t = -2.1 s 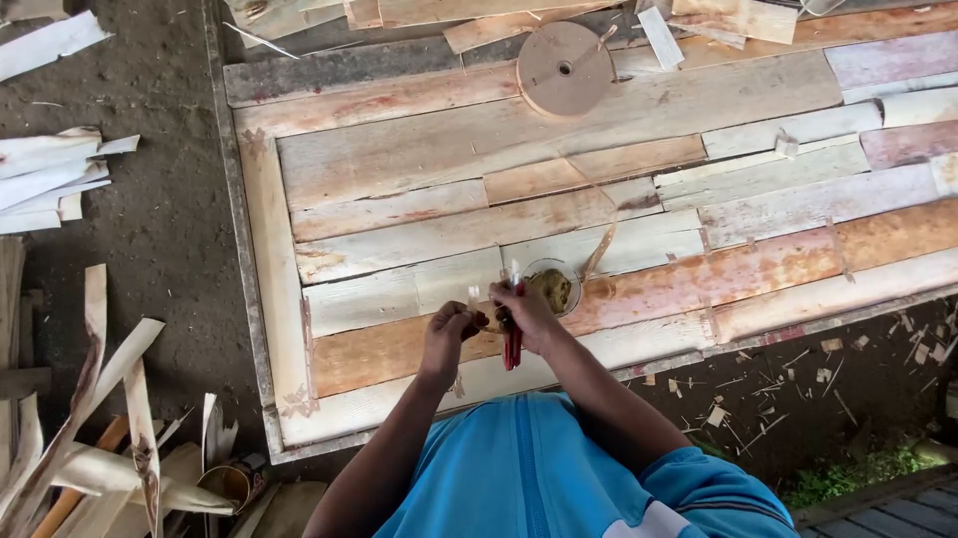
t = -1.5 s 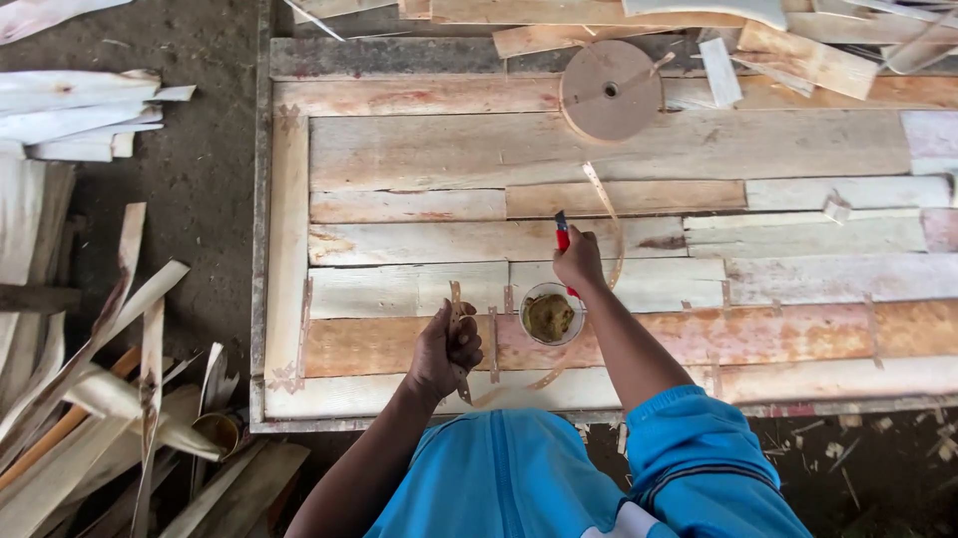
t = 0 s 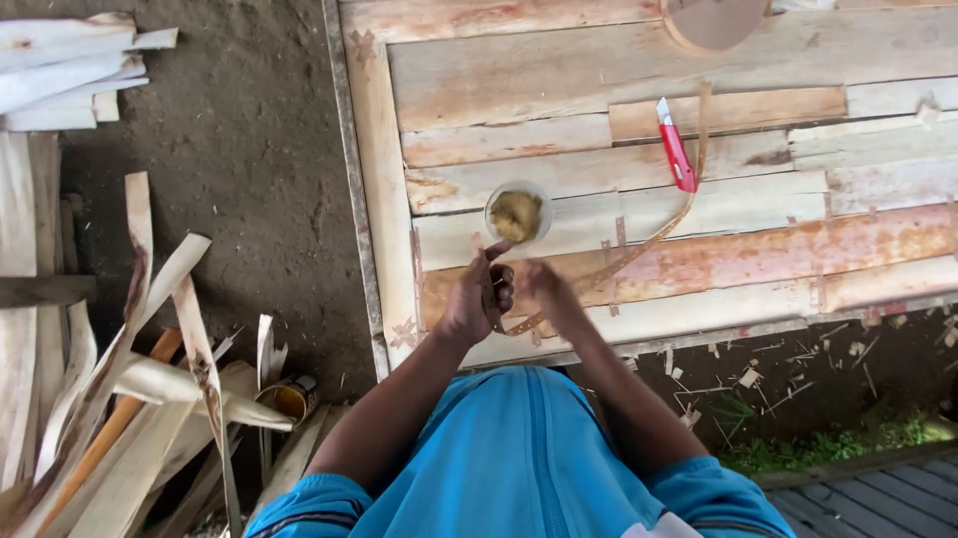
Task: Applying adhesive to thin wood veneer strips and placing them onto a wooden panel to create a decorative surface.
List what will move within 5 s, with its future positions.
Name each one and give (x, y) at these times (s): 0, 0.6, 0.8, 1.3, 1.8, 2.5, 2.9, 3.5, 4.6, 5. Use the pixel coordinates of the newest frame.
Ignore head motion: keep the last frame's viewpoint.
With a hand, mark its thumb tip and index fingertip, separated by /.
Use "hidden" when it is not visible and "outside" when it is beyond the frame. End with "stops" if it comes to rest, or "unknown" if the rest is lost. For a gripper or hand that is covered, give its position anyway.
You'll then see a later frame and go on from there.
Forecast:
perforated brown paper tape strip: (554, 309) (523, 271) (502, 241) (466, 211) (446, 212) (422, 167) (408, 163) (388, 154) (521, 224) (530, 225)
left hand: (477, 250)/(506, 245) (452, 192)/(455, 185) (421, 197)/(403, 172) (408, 172)/(414, 166) (396, 155)/(396, 158) (395, 163)/(396, 158) (402, 171)/(397, 168) (382, 159)/(383, 160) (510, 179)/(511, 181) (496, 169)/(472, 140)
right hand: (533, 277)/(517, 273) (522, 283)/(514, 292) (499, 254)/(491, 253) (461, 220)/(454, 220) (445, 222)/(444, 219) (418, 173)/(421, 161) (407, 162)/(410, 170) (400, 166)/(406, 171) (534, 263)/(532, 269) (539, 252)/(537, 273)

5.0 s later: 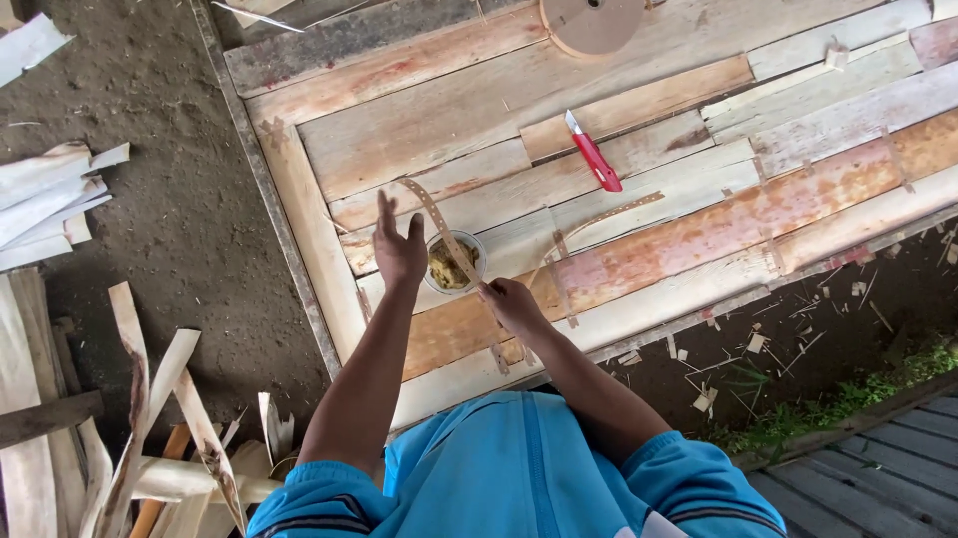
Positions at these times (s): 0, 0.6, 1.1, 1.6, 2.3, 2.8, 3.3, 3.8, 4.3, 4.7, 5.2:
perforated brown paper tape strip: (464, 262) (449, 248) (449, 250) (453, 249) (520, 319) (641, 433) (482, 401) (358, 303) (377, 285) (364, 283) (339, 296)
left hand: (416, 218)/(386, 197) (459, 307)/(472, 269) (465, 308)/(469, 264) (465, 312)/(474, 271) (474, 308)/(480, 276) (481, 302)/(471, 261) (417, 329)/(461, 306) (304, 224)/(286, 204) (335, 222)/(347, 186) (295, 208)/(308, 181) (323, 270)/(328, 286)
right hand: (478, 286)/(484, 305) (472, 275)/(484, 281) (478, 282)/(480, 297) (482, 290)/(490, 302) (567, 368)/(570, 388) (650, 441)/(686, 478) (511, 474)/(545, 490) (385, 373)/(390, 386) (382, 346)/(388, 361) (372, 345)/(380, 359) (360, 348)/(363, 337)

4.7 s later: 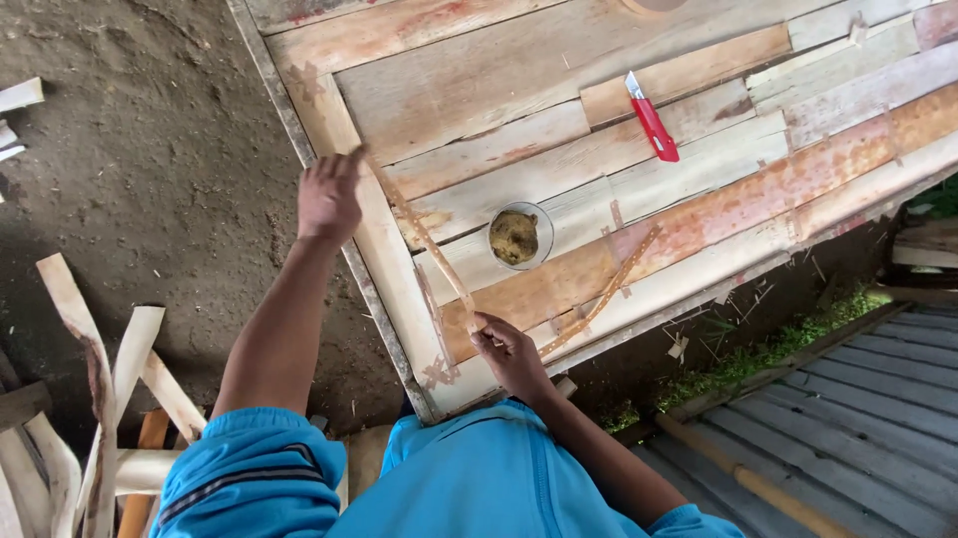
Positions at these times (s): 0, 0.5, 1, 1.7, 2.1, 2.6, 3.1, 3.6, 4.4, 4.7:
perforated brown paper tape strip: (445, 265) (425, 281) (429, 283) (393, 214) (389, 193) stops
left hand: (348, 178)/(365, 147) (389, 250)/(391, 267) (374, 186)/(377, 189) (330, 80)/(330, 79) (334, 69)/(327, 66) (326, 73)/(328, 72) (321, 74)/(324, 68) (320, 74)/(317, 67) (337, 71)/(321, 67) (337, 70)/(317, 65)
right hand: (469, 332)/(473, 346) (457, 336)/(452, 324) (456, 351)/(455, 363) (428, 291)/(429, 307) (420, 269)/(423, 290) stops

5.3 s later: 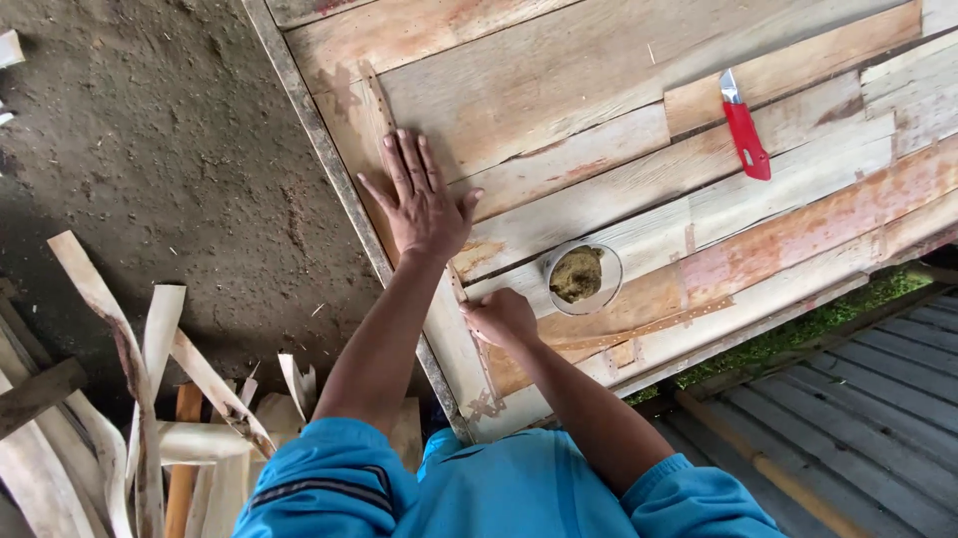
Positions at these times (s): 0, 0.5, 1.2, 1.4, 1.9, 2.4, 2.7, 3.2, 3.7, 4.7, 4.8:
perforated brown paper tape strip: (452, 276) (444, 261) (443, 261) (443, 261) (456, 289) (464, 301) (463, 299) (464, 301) (474, 319) (569, 332) (569, 332)
left hand: (474, 185)/(421, 134) (456, 153)/(397, 85) (447, 152)/(380, 89) (438, 156)/(382, 100) (466, 238)/(424, 182) (481, 263)/(445, 203) (466, 302)/(450, 227) (467, 303)/(454, 228) (469, 323)/(456, 268) (531, 342)/(517, 322) (534, 345)/(519, 326)
right hand: (457, 303)/(469, 323) (462, 307)/(475, 327) (457, 306)/(467, 326) (463, 308)/(473, 330) (462, 311)/(469, 331) (466, 326)/(473, 321) (466, 315)/(469, 323) (470, 324)/(469, 320) (490, 325)/(491, 318) (614, 249)/(614, 247) (607, 253)/(600, 246)

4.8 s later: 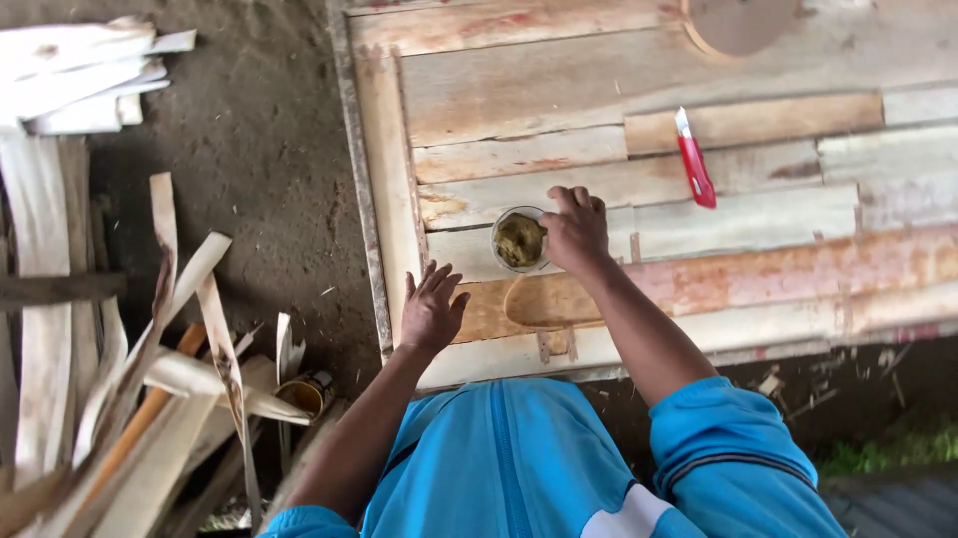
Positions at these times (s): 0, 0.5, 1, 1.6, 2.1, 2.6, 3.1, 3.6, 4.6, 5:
perforated brown paper tape strip: (513, 314) (513, 314) (513, 314) (510, 326) (516, 323) (506, 323) (512, 322) (508, 318) (549, 325) (549, 325)
left hand: (469, 297)/(461, 278) (429, 283)/(421, 266) (434, 253)/(415, 230) (416, 252)/(425, 241) (414, 248)/(417, 235) (424, 259)/(418, 233) (411, 231)/(410, 228) (398, 207)/(410, 227) (427, 278)/(422, 226) (432, 312)/(423, 252)
right hand: (552, 237)/(547, 229) (545, 222)/(549, 223) (496, 239)/(499, 241) (436, 245)/(446, 243) (435, 242)/(443, 242) (433, 238)/(439, 240) (422, 237)/(429, 238) (413, 231)/(419, 233) (499, 233)/(513, 241) (479, 256)/(487, 258)

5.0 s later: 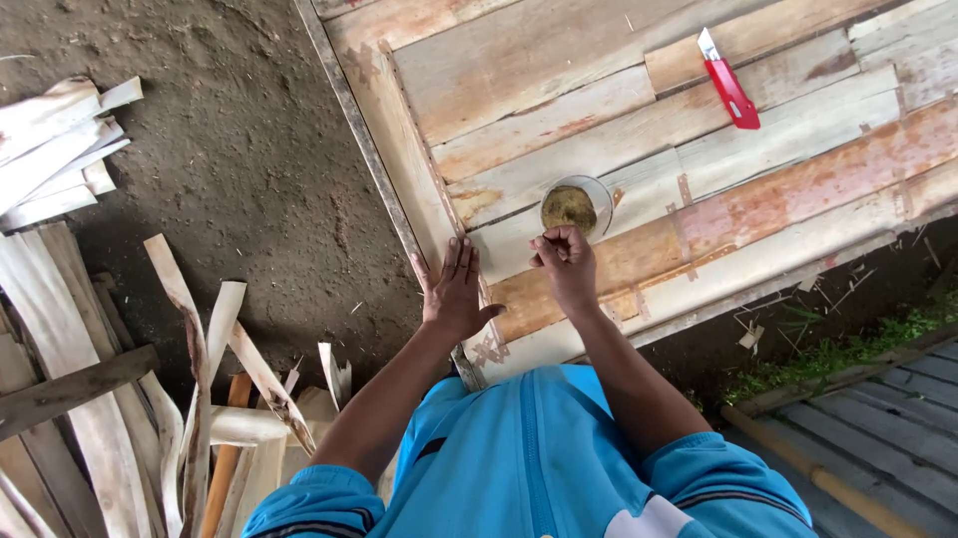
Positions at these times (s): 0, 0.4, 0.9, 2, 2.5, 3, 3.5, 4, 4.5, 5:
perforated brown paper tape strip: (629, 287) (629, 287) (629, 287) (636, 289) (651, 250) (663, 211) (667, 202) (673, 170) (670, 186) (703, 119)
left hand: (502, 308)/(475, 250) (504, 333)/(490, 277) (512, 327)/(497, 281) (627, 276)/(626, 274) (642, 247)/(634, 236) (657, 243)/(636, 199) (657, 251)/(626, 204) (648, 175)/(656, 160) (641, 164)/(633, 164) (652, 120)/(650, 98)
right hand: (538, 240)/(546, 239) (536, 283)/(530, 272) (533, 299)/(530, 272) (648, 305)/(642, 292) (664, 270)/(658, 262) (673, 180)/(672, 168) (673, 172)/(674, 166) (682, 185)/(683, 189) (689, 199)/(675, 177) (712, 130)/(706, 135)

